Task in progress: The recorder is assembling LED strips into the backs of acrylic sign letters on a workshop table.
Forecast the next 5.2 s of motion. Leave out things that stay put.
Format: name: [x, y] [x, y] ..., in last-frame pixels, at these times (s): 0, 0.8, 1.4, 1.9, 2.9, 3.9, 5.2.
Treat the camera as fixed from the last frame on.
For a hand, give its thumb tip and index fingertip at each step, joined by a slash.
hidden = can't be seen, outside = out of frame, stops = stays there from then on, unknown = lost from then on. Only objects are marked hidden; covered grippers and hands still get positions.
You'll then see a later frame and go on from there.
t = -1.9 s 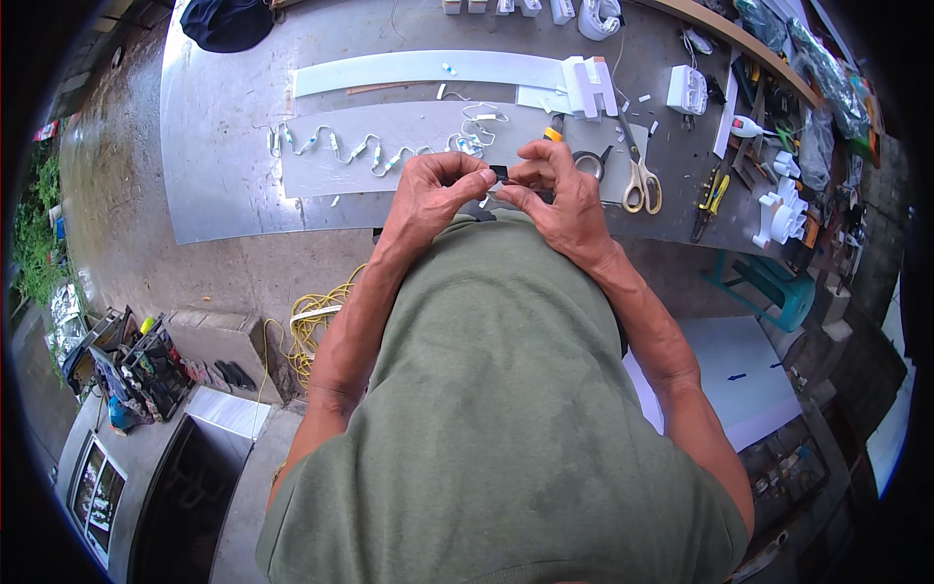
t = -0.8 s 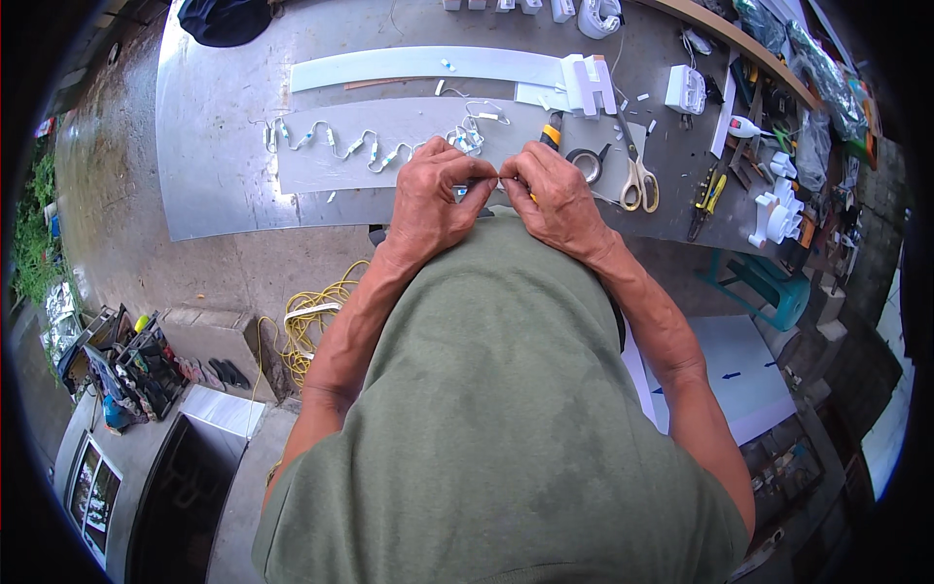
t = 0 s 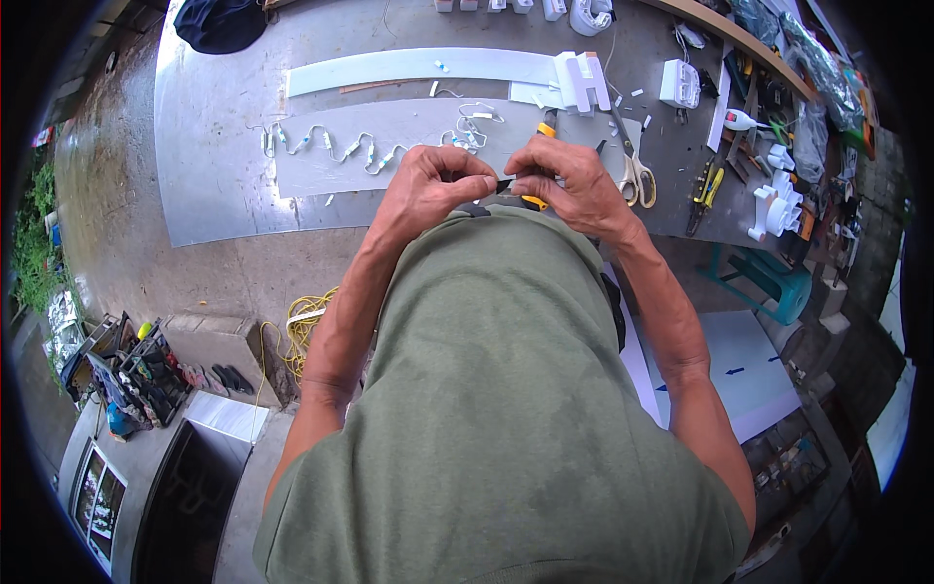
white LED module string: [374, 155] [377, 154] [364, 159] [361, 157] [355, 163] [367, 164] [368, 160]

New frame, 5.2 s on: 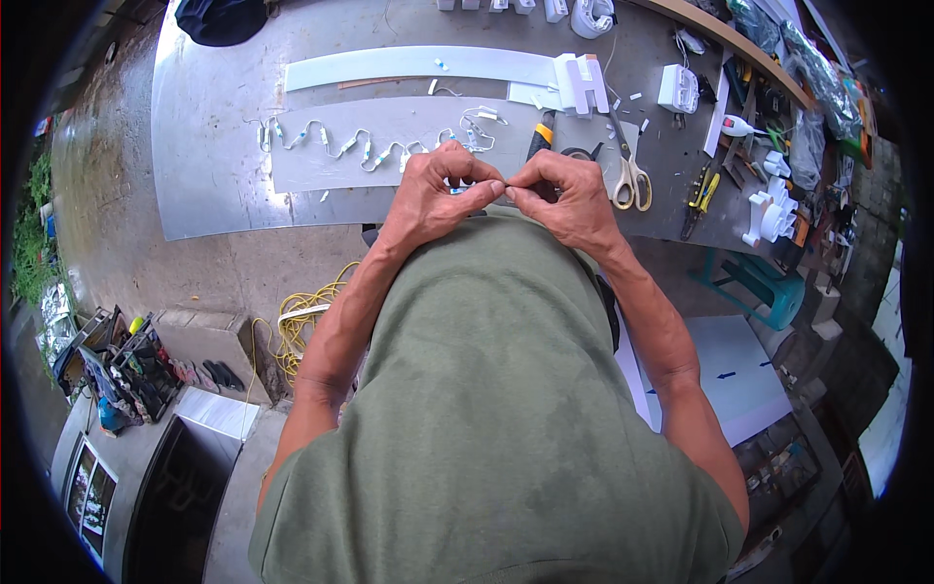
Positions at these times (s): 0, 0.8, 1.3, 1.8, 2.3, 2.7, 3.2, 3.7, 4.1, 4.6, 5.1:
white LED module string: [372, 152] [379, 152] [389, 142] [450, 163] stops
black electrical tape roll: [576, 155] [576, 155] [576, 155] [571, 166] [566, 176] [518, 187] [542, 196] hidden hidden hidden hidden
cream-handled scissors: [628, 165] [628, 165] [628, 165] [628, 165] [628, 165] [628, 165] [628, 165] [628, 165] [635, 189] [609, 248] [601, 230]
small piece of black tape: [506, 185] [496, 168] hidden hidden hidden hidden hidden hidden hidden hidden hidden
left hand: [500, 192]/[498, 180] [492, 177]/[489, 167] [453, 142]/[449, 130] [583, 191]/[586, 151] [563, 199]/[570, 166] [523, 212]/[508, 179] [554, 244]/[583, 189] [535, 224]/[557, 164] [531, 221]/[560, 111] [539, 247]/[572, 105] [545, 255]/[576, 117]
right hand: [515, 191]/[518, 185] [505, 172]/[516, 165] [609, 140]/[610, 125] [607, 155]/[604, 135] [604, 180]/[610, 174] [583, 206]/[583, 198] [591, 200]/[581, 178] [632, 178]/[641, 169] [627, 214]/[627, 197] [612, 299]/[601, 264] [605, 276]/[600, 248]

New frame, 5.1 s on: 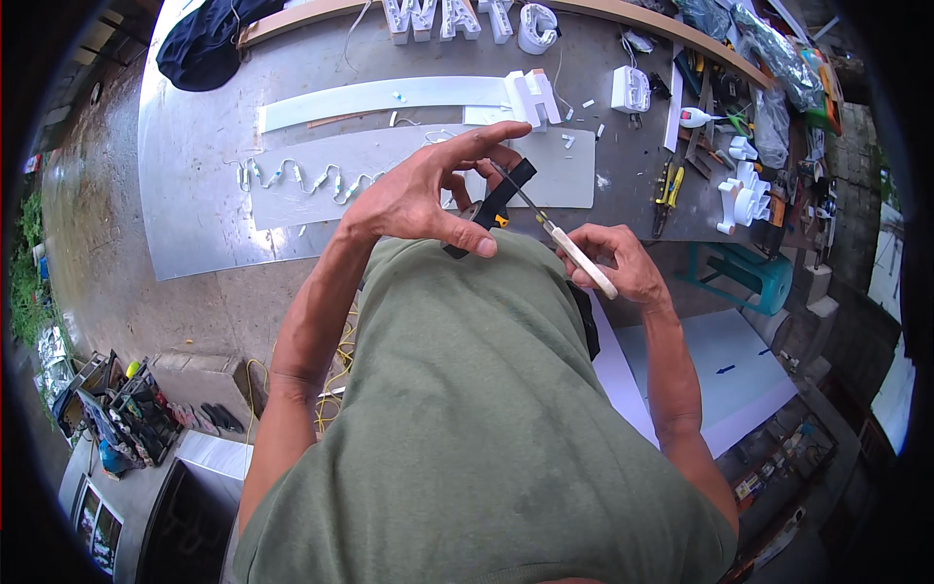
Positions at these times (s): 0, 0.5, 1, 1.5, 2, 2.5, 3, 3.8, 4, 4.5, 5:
white LED module string: [340, 184] [340, 184] [340, 184] [340, 184] [340, 184] [340, 184] [335, 171] [340, 193] [342, 193] [319, 188] [317, 169]
cream-handled scissors: [555, 232] [550, 230] [554, 242] [594, 182] stops
small piece of black tape: hidden hidden hidden hidden hidden hidden hidden [453, 188] [456, 186] [460, 170] [460, 159]
small piece of black tape: [522, 171] [521, 173] [525, 150] [542, 150] [556, 151] [560, 154] [508, 184] [487, 194] [475, 190] [476, 168] [472, 156]
left hand: [497, 261]/[519, 129] [499, 260]/[519, 132] [497, 255]/[516, 127] [545, 203]/[603, 156] [556, 159]/[549, 130] [420, 142]/[419, 134] [400, 198]/[394, 171] [451, 203]/[445, 198] [453, 201]/[449, 199] [451, 181]/[456, 174] [461, 178]/[459, 169]
right hand: [571, 279]/[564, 253] [565, 278]/[559, 251] [571, 281]/[566, 253] [593, 200]/[609, 197] [558, 165]/[571, 149] [565, 160]/[565, 159] [515, 178]/[512, 179] [492, 194]/[491, 194] [487, 192]/[481, 189] [488, 174]/[480, 169] [489, 160]/[481, 153]

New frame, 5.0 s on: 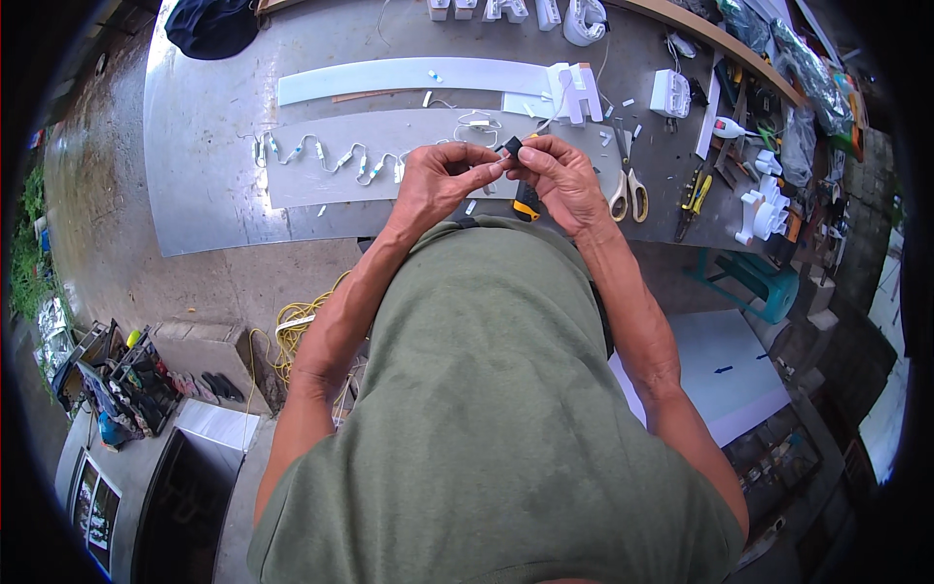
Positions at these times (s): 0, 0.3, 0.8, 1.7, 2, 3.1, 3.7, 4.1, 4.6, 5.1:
small piece of black tape: [512, 147] [514, 162] [488, 169] [488, 164] [487, 162] [474, 171] [477, 170] [483, 174] [488, 182] [487, 194]
left hand: [498, 170]/[496, 159] [484, 167]/[479, 161] [477, 172]/[473, 166] [481, 169]/[479, 164] [479, 164]/[477, 161] [462, 172]/[465, 163] [468, 179]/[471, 164] [471, 177]/[477, 164] [471, 187]/[480, 178] [475, 196]/[480, 187]
right hand: [529, 154]/[521, 146] [524, 164]/[516, 161] [497, 169]/[489, 165] [499, 165]/[491, 162] [500, 164]/[491, 159] [482, 175]/[472, 161] [491, 171]/[484, 165] [494, 174]/[487, 166] [488, 170]/[493, 180] [493, 194]/[491, 188]

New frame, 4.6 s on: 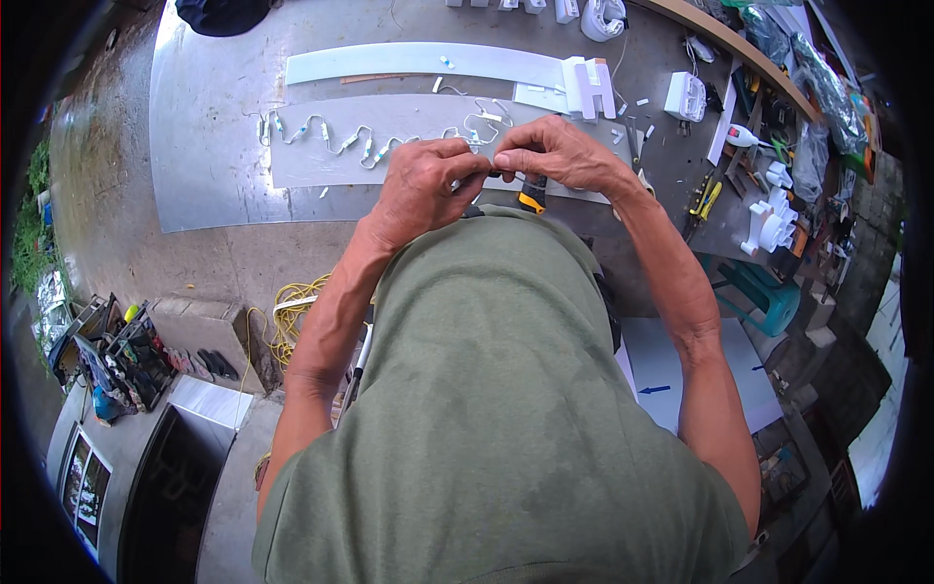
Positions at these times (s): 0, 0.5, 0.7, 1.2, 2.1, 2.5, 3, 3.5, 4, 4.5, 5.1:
small piece of black tape: [495, 172] [493, 185] [496, 191] [501, 193] [496, 197] [495, 187] [505, 181] [498, 165] [499, 178] [512, 180] [512, 186]
left hand: [478, 176]/[487, 168] [480, 186]/[486, 178] [482, 189]/[488, 181] [486, 189]/[486, 183] [483, 192]/[484, 195] [487, 193]/[485, 190] [494, 188]/[490, 187] [488, 171]/[490, 175] [493, 184]/[486, 179] [500, 188]/[501, 171] [506, 190]/[505, 179]
right hand: [496, 160]/[500, 171] [500, 185]/[497, 179] [500, 188]/[504, 185] [503, 186]/[500, 177] [503, 208]/[499, 185] [503, 196]/[503, 183] [507, 193]/[515, 178] [506, 183]/[512, 170] [512, 189]/[511, 174] [518, 189]/[525, 180] [520, 194]/[528, 180]

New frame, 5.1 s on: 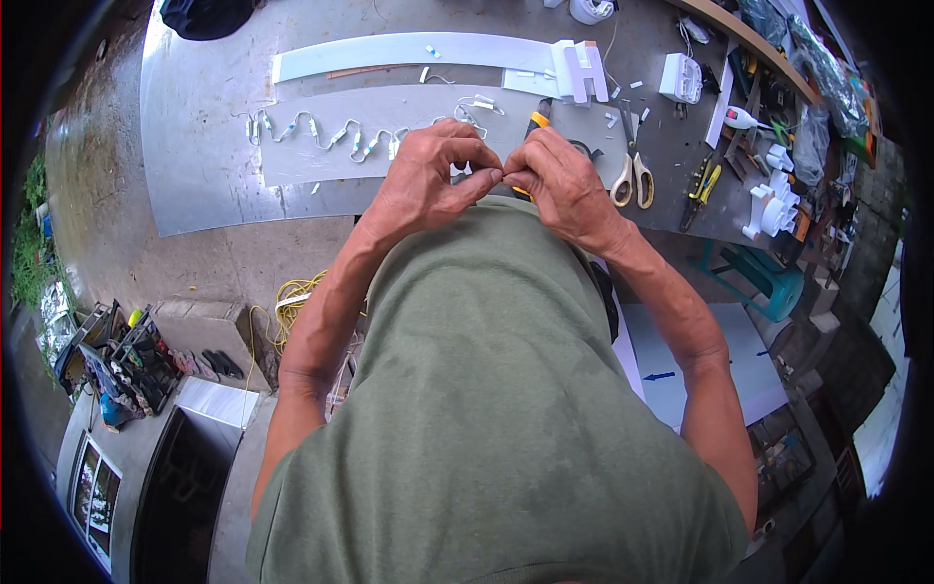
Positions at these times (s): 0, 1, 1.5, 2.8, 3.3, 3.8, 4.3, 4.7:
small piece of black tape: [502, 174] [489, 182] [489, 184] [487, 185] [490, 181] [501, 182] [489, 174] [491, 173]
left hand: [496, 179]/[494, 167] [479, 178]/[476, 176] [483, 181]/[476, 179] [477, 177]/[480, 181] [480, 186]/[482, 178] [495, 199]/[493, 184] [475, 183]/[476, 182] [489, 185]/[484, 178]
right hand: [510, 182]/[518, 167] [501, 182]/[502, 175] [496, 179]/[498, 178] [505, 186]/[499, 174] [502, 186]/[500, 175] [505, 192]/[510, 187] [501, 187]/[505, 163] [508, 187]/[503, 173]

